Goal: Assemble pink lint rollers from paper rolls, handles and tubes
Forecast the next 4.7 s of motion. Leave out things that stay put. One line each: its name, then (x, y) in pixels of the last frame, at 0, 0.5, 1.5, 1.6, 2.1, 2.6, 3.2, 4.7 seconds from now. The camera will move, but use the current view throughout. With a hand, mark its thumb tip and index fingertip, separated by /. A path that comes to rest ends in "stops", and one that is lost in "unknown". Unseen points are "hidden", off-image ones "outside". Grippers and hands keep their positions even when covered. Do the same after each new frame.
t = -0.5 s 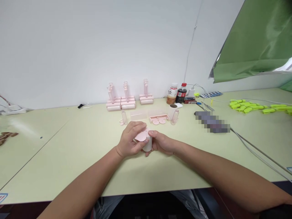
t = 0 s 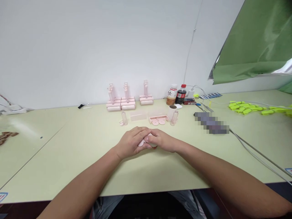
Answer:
white paper roll: (147, 140) (146, 140) (144, 135) (142, 136) (148, 125) (157, 118) (157, 119) hidden
pink roller frame: (142, 143) (140, 143) (135, 133) (135, 133) (142, 127) (152, 120) (151, 122) (156, 152)
clear handle tube: (124, 118) (124, 118) (124, 118) (124, 118) (125, 116) (142, 124) (141, 125) (142, 129)
pink hanging loop: (121, 123) (121, 123) (121, 123) (121, 123) (121, 123) (121, 123) (121, 123) (135, 122)
left hand: (151, 147)/(154, 132) (149, 147)/(150, 133) (142, 132)/(139, 130) (134, 124)/(134, 124) (127, 119)/(124, 117) (142, 128)/(140, 125) (140, 127)/(141, 123) (135, 121)/(136, 121)
right hand: (144, 139)/(144, 142) (144, 140)/(145, 143) (139, 143)/(137, 135) (142, 147)/(140, 138) (143, 133)/(145, 129) (153, 124)/(152, 121) (153, 125)/(152, 119) (146, 140)/(157, 139)

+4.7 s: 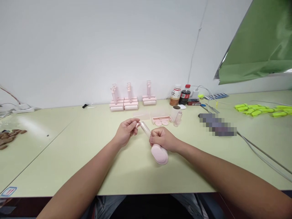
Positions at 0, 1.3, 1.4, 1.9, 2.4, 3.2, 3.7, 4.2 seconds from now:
white paper roll: hidden (168, 154) (165, 153) (149, 131) (145, 124) (148, 103) (151, 107) (151, 107)
pink roller frame: (159, 153) (163, 157) (158, 153) (155, 127) (151, 123) (148, 101) (151, 103) (151, 103)
clear handle tube: (146, 129) (150, 127) (154, 123) (165, 120) (162, 121) (151, 89) (151, 95) (151, 95)
pink hanging loop: (138, 122) (146, 118) (150, 114) (179, 113) (180, 117) (154, 81) (152, 87) (152, 87)
translucent roller cover: (142, 116) (142, 116) (140, 115) (134, 119) (138, 125) (148, 104) (151, 106) (151, 106)
white paper roll: (175, 114) (175, 114) (175, 114) (175, 114) (175, 114) (175, 114) (175, 114) (175, 105)
left hand: (138, 121)/(139, 121) (136, 121)/(138, 118) (136, 120)/(137, 114) (135, 120)/(135, 121) (142, 128)/(142, 122) (136, 120)/(141, 126) (144, 128)/(144, 131) (143, 128)/(144, 131)
right hand: (149, 141)/(160, 139) (150, 125)/(149, 132) (153, 122)/(154, 130) (166, 113)/(166, 117) (163, 117)/(162, 119) (150, 93)/(152, 91) (158, 98)/(160, 94) (177, 102)/(175, 99)

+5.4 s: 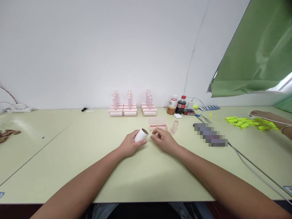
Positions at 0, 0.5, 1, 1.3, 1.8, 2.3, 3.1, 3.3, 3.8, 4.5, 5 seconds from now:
white paper roll: (141, 136) (144, 142) (144, 140) (145, 140) (142, 139) (136, 142) (141, 135) (144, 136) (145, 133) (145, 136) (139, 136)
pink round end cap: (154, 134) (149, 138) (149, 137) (150, 137) (146, 134) hidden hidden hidden hidden hidden hidden
pink round end cap: hidden hidden hidden hidden hidden (161, 134) (154, 134) (154, 136) (155, 132) hidden hidden
left hand: (147, 141)/(145, 135) (149, 149)/(151, 139) (149, 148)/(150, 138) (151, 148)/(150, 138) (149, 144)/(147, 134) (137, 130)/(132, 130) (136, 128)/(136, 132) (139, 129)/(139, 132) (137, 128)/(139, 130) (146, 138)/(144, 131) (143, 134)/(138, 124)
right hand: (152, 136)/(153, 137) (150, 139)/(150, 138) (150, 141)/(150, 139) (151, 139)/(153, 142) (152, 143)/(150, 132) (159, 136)/(159, 133) (154, 139)/(152, 133) (153, 139)/(153, 131) (154, 135)/(151, 126) (158, 135)/(161, 118) (173, 121)/(177, 114)

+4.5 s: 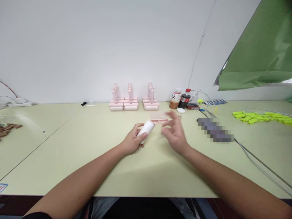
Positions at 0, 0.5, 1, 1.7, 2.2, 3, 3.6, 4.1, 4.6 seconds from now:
white paper roll: (146, 131) (139, 131) (135, 127) (136, 127) (137, 131) (137, 132) (137, 131) (139, 133) (142, 136)
pink roller frame: (159, 122) (159, 122) (159, 122) (159, 122) (159, 122) (162, 125) (172, 127) (157, 146) (150, 147)
clear handle tube: (177, 122) (177, 122) (172, 122) (149, 140) (156, 134) (168, 135) stops
left hand: (147, 133)/(145, 126) (143, 129)/(139, 119) (134, 123)/(133, 117) (136, 121)/(132, 122) (139, 126)/(138, 123) (139, 127)/(139, 126) (139, 126)/(139, 125) (140, 127)/(140, 125) (147, 131)/(144, 127)
right hand: (159, 130)/(162, 112) (175, 115)/(180, 108) (170, 123)/(171, 124) (152, 144)/(148, 143) (159, 135)/(159, 136) (169, 121)/(167, 120) (171, 116)/(170, 117) (157, 130)/(160, 131) (151, 132)/(154, 137)

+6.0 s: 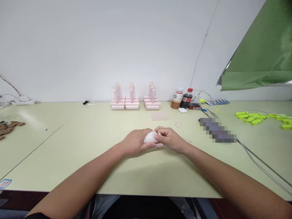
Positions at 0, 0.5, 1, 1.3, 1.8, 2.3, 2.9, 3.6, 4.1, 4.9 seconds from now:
white paper roll: (151, 138) (145, 139) (135, 129) (139, 132) (138, 134) (138, 133) (139, 134) (135, 130) (132, 127) (136, 131)
pink roller frame: (159, 145) (150, 145) (140, 130) (144, 134) (144, 135) (144, 135) (145, 136) (141, 132) (138, 127) (142, 132)
clear handle tube: (187, 141) (170, 136) (157, 133) (152, 136) (153, 136) (153, 136) (153, 137) (154, 132) (152, 126) (153, 133)
pink hanging loop: (178, 124) (178, 124) (178, 124) (178, 124) (178, 124) (178, 124) (178, 124) (170, 125) (164, 126) (168, 134)
left hand: (157, 144)/(155, 139) (151, 146)/(145, 141) (142, 124)/(140, 125) (146, 130)/(145, 127) (146, 130)/(144, 127) (145, 130)/(144, 126) (146, 131)/(144, 128) (145, 128)/(139, 124) (142, 125)/(136, 122) (148, 129)/(140, 125)
right hand: (153, 136)/(161, 142) (156, 132)/(158, 128) (158, 137)/(160, 138) (153, 141)/(150, 137) (154, 140)/(150, 134) (153, 140)/(149, 136) (154, 140)/(149, 139) (174, 122)/(173, 120) (163, 125)/(162, 125) (166, 121)/(168, 134)

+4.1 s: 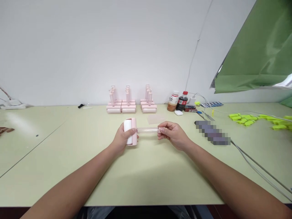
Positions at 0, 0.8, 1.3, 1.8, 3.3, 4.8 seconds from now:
white paper roll: (128, 131) (132, 136) (140, 124) (141, 118) (142, 130) hidden
pink roller frame: (134, 132) (138, 137) (148, 126) (147, 120) (147, 130) (128, 109)
clear handle tube: (148, 130) (149, 137) (162, 128) (159, 123) (160, 127) (128, 99)
pink hanging loop: (161, 130) (165, 138) (181, 131) (177, 128) (173, 124) (128, 91)
translucent roller cover: (156, 120) (156, 120) (156, 120) hidden (140, 131) (128, 112)
left hand: (138, 129)/(133, 126) (144, 134)/(137, 129) unknown
right hand: (159, 129)/(158, 129) (162, 126)/(164, 138) (182, 117)/(182, 129) (175, 119)/(175, 128) (153, 130)/(152, 126) (147, 132)/(146, 128)

